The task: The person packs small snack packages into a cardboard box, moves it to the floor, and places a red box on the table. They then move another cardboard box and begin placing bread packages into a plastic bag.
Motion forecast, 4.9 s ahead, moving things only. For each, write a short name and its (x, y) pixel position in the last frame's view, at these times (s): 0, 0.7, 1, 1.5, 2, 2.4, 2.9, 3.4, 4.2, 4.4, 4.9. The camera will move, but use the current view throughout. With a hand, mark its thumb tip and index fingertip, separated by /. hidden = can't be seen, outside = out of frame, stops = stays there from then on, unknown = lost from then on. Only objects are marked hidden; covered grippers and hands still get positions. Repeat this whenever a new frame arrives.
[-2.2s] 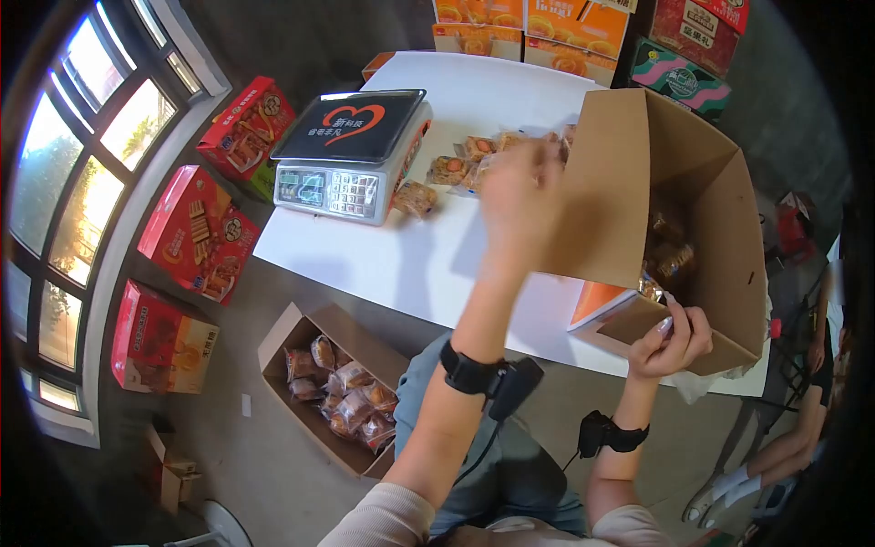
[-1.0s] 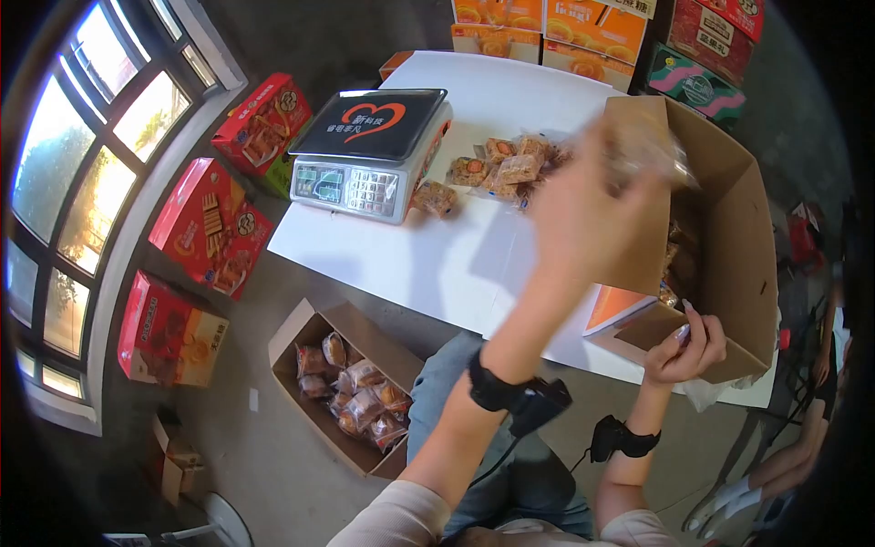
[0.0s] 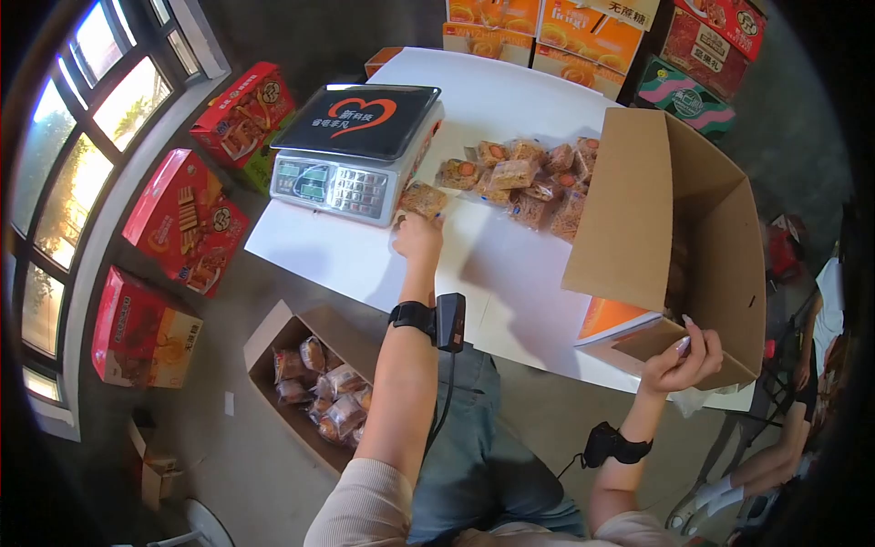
open cardboard box with orange side: (670, 249) (682, 262) (678, 254) (667, 244) (669, 239) (678, 252) (682, 251) (676, 253) (669, 246) (671, 248) (673, 255)
clear-wrapped snack packet: (422, 201) (700, 175) (689, 234) hidden hidden hidden hidden hidden hidden hidden hidden
clear-wrapped snack packet: (513, 174) (513, 174) (513, 174) (513, 174) (492, 175) (582, 124) hidden hidden hidden hidden hidden
clear-wrapped snack packet: (494, 190) (494, 190) (494, 190) (494, 190) (494, 190) (494, 190) (494, 190) (494, 190) (490, 195) (509, 164) (694, 246)
left hand: (442, 218)/(419, 222) (685, 211)/(670, 208) (697, 266)/(675, 261) (474, 187)/(475, 215) (456, 164)/(462, 172) (543, 107)/(553, 136) (716, 253)/(695, 261) (585, 163)/(569, 167) (506, 199)/(497, 217) (494, 174)/(495, 185) (694, 258)/(676, 257)

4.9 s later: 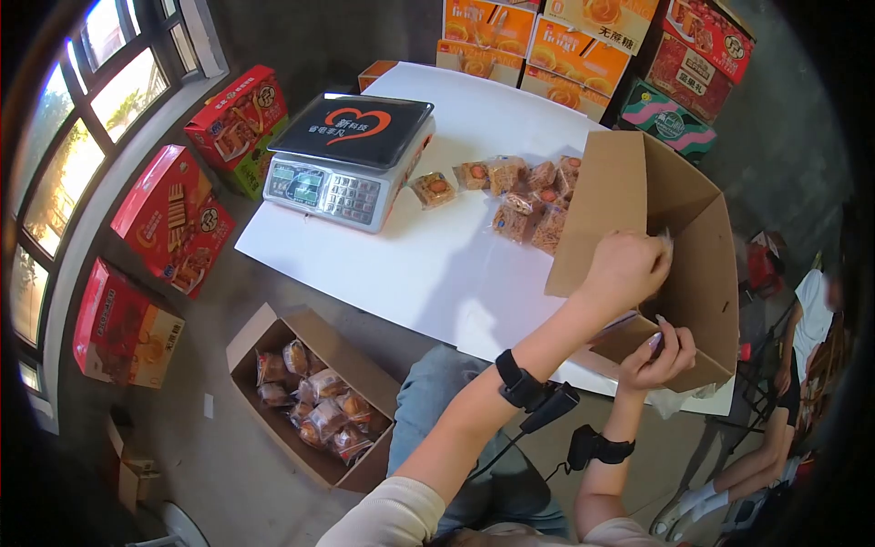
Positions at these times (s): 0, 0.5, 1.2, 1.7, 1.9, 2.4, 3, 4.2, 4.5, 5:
clear-wrapped snack packet: (510, 224) (512, 223) (494, 209) (689, 201) (672, 279) hidden hidden hidden hidden hidden
clear-wrapped snack packet: (520, 204) (520, 204) (520, 204) (520, 204) (520, 204) (520, 204) (497, 219) hidden hidden hidden
left hand: (666, 262)/(649, 262) (519, 219)/(493, 214) (490, 208)/(483, 205) (680, 228)/(669, 219) (666, 262)/(654, 257) (503, 197)/(477, 203) (484, 226)/(476, 226) (526, 223)/(507, 217) (540, 254)/(527, 240) (526, 211)/(527, 222)

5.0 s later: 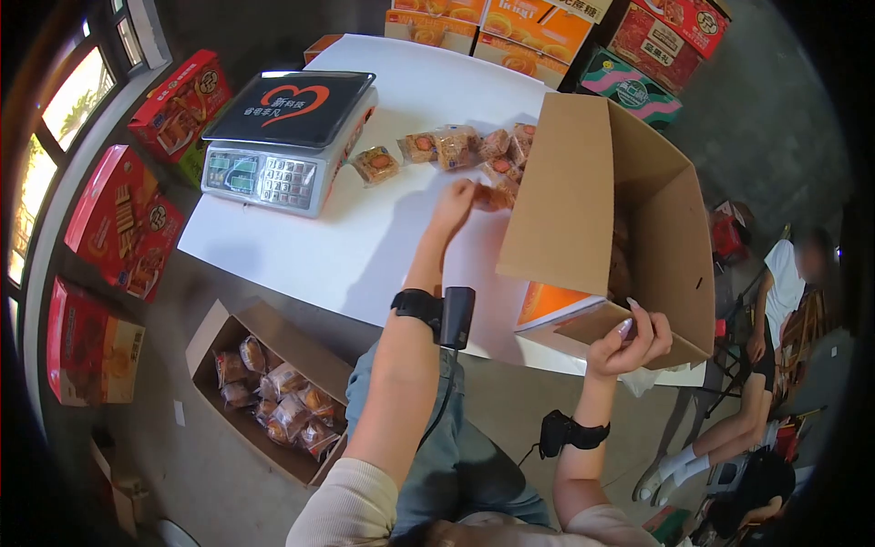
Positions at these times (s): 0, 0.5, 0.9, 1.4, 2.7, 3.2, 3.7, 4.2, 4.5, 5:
open cardboard box with orange side: (612, 232) (621, 238) (625, 239) (629, 241) (620, 215) (640, 225) (722, 280) (673, 242) (648, 240) (628, 248)
clear-wrapped snack packet: (494, 198) (515, 102) (653, 282) hidden hidden hidden hidden hidden hidden hidden
clear-wrapped snack packet: hidden hidden hidden hidden (508, 183) (481, 177) (621, 165) (675, 256) (637, 261) hidden
left hand: (476, 183)/(477, 195) (462, 97)/(474, 124) (662, 232)/(640, 240) (530, 129)/(529, 142) (506, 203)/(498, 179) (490, 184)/(471, 168) (628, 217)/(627, 140) (651, 288)/(658, 238) (623, 265)/(619, 239) (581, 249)/(562, 233)
right hand: (621, 326)/(637, 305) (620, 324)/(635, 302) (621, 322)/(637, 301) (622, 324)/(635, 302) (626, 325)/(634, 307) (624, 322)/(633, 305) (714, 342)/(735, 264) (686, 276)/(704, 247) (655, 264)/(662, 237) (647, 260)/(649, 249)

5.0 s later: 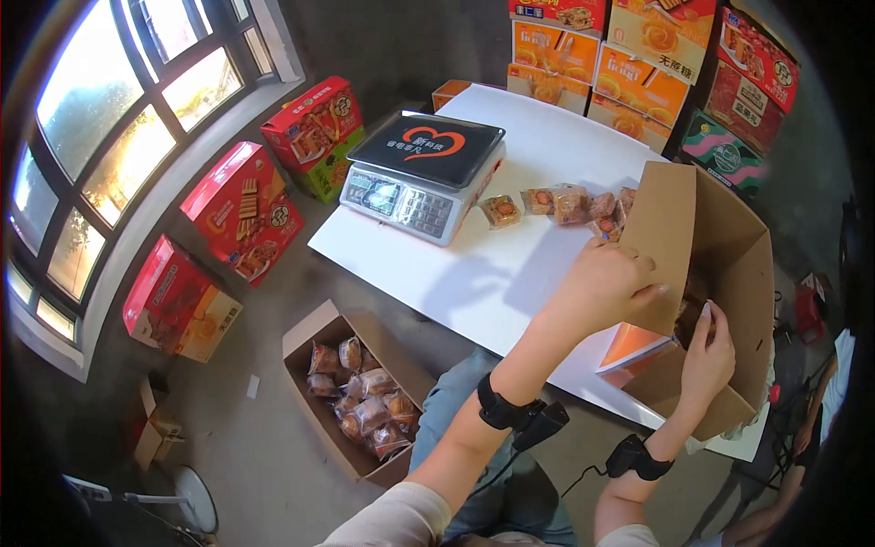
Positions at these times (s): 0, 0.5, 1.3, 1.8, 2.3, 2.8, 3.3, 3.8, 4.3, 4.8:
open cardboard box with orange side: (688, 294) (690, 287) (686, 279) (687, 292) (680, 293) (687, 289) (686, 273) (685, 273) (688, 283) (689, 289)
clear-wrapped snack packet: (500, 209) (500, 209) (530, 170) hidden hidden hidden hidden hidden hidden hidden
clear-wrapped snack packet: (537, 201) (537, 201) (537, 201) (537, 201) (537, 201) (537, 201) (537, 201) (539, 203) (544, 233) (540, 241)
clear-wrapped snack packet: (570, 208) (570, 208) (570, 208) (570, 208) (570, 208) (570, 208) (570, 208) (571, 205) (589, 258) (589, 258)
left hand: (652, 292)/(641, 279) (547, 242)/(525, 243) (523, 179)/(523, 177) (702, 297)/(686, 296) (696, 278)/(683, 292) (552, 256)/(553, 266) (566, 211)/(540, 177) (557, 227)/(551, 201) (542, 256)/(554, 226) (523, 228)/(539, 228)
right hand: (707, 311)/(712, 303) (706, 312)/(709, 304) (708, 316)/(709, 300) (713, 323)/(724, 323) (711, 315)/(718, 320) (705, 314)/(706, 320) (703, 318)/(703, 315) (702, 318)/(703, 312) (702, 315)/(703, 314) (699, 318)/(707, 307)

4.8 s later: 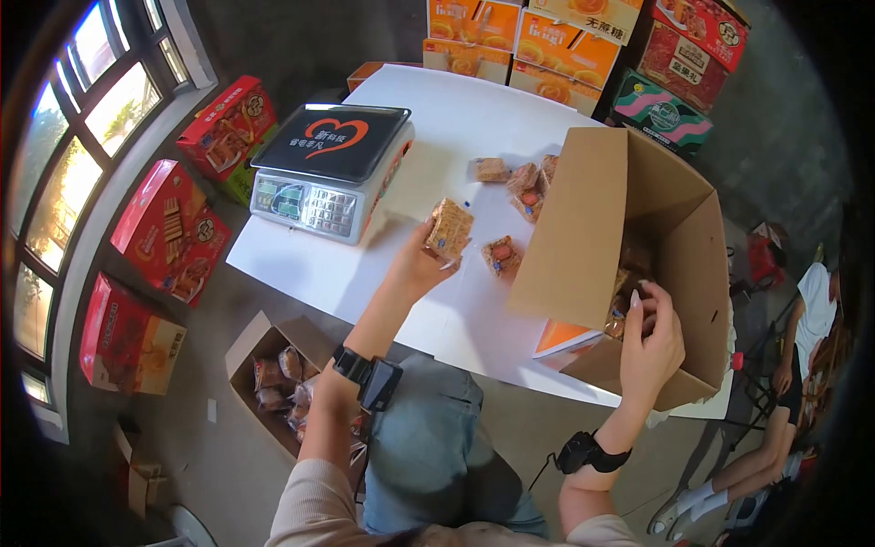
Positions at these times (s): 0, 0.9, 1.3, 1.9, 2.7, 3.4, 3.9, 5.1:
open cardboard box with orange side: (626, 265) (624, 271) (624, 271) (624, 271) (624, 271) (621, 244) (621, 240) (609, 238)
clear-wrapped snack packet: (448, 230) (661, 295) hidden hidden hidden hidden hidden hidden
clear-wrapped snack packet: (502, 257) (502, 257) (502, 257) (442, 293) hidden hidden hidden hidden
clear-wrapped snack packet: (522, 178) (522, 178) (522, 178) (522, 178) (522, 178) (518, 178) (516, 178) (393, 220)
clear-wrapped snack packet: (529, 202) (529, 202) (529, 202) (529, 202) (529, 202) (524, 202) (521, 202) (422, 252)
clear-wrapped snack packet: hidden hidden hidden hidden hidden hidden (552, 167) (478, 219)
left hand: (426, 220)/(446, 216) (430, 344)/(427, 339) (409, 346)/(398, 353) (401, 348)/(393, 349) (412, 326)/(402, 328) (546, 196)/(521, 158) (559, 194)/(564, 175) (541, 197)/(540, 174)
right hand: (637, 305)/(646, 291) (669, 309)/(692, 286) (452, 362)/(444, 331) (439, 319)/(444, 286) (645, 301)/(656, 273) (620, 301)/(631, 305) (613, 298)/(622, 294) (609, 277)/(632, 261)

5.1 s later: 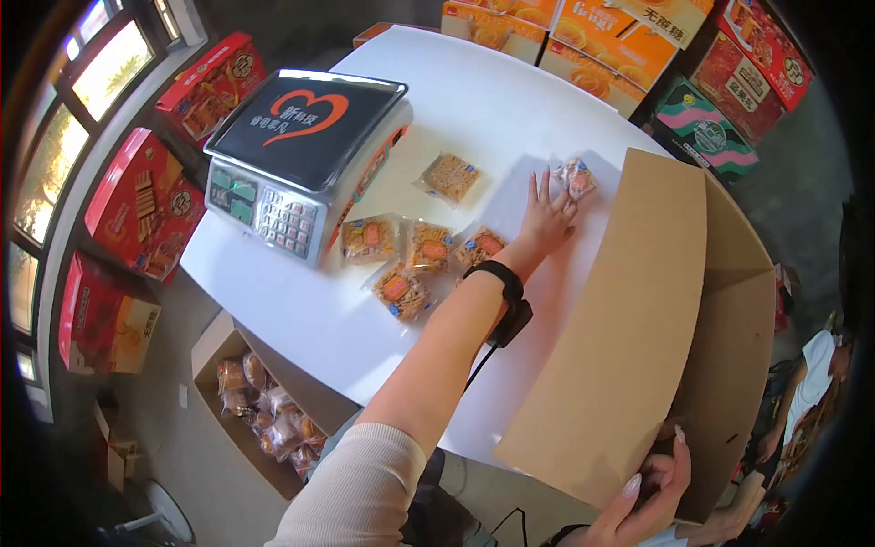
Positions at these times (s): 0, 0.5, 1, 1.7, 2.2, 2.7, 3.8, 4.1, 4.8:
open cardboard box with orange side: (654, 335) (661, 330) (663, 345) (661, 396) stops
clear-wrapped snack packet: hidden (465, 308) (465, 308) (465, 308) (465, 308) (465, 308) (445, 373) (442, 528) hidden
clear-wrapped snack packet: (576, 179) (579, 178) (567, 199) (446, 492) outside (660, 516) hidden hidden hidden
left hand: (569, 228)/(573, 197) (586, 208)/(591, 180) (578, 228)/(578, 212) (353, 518)/(424, 481) outside (401, 522)/(414, 493) (307, 469)/(316, 446) (304, 465)/(312, 444) (298, 461)/(304, 443)
right hand: (647, 469)/(684, 436) (628, 479)/(668, 436) (621, 472)/(671, 431) outside outside (677, 523)/(699, 522) (422, 402)/(425, 380) outside/(442, 521) (429, 511)/(443, 465)

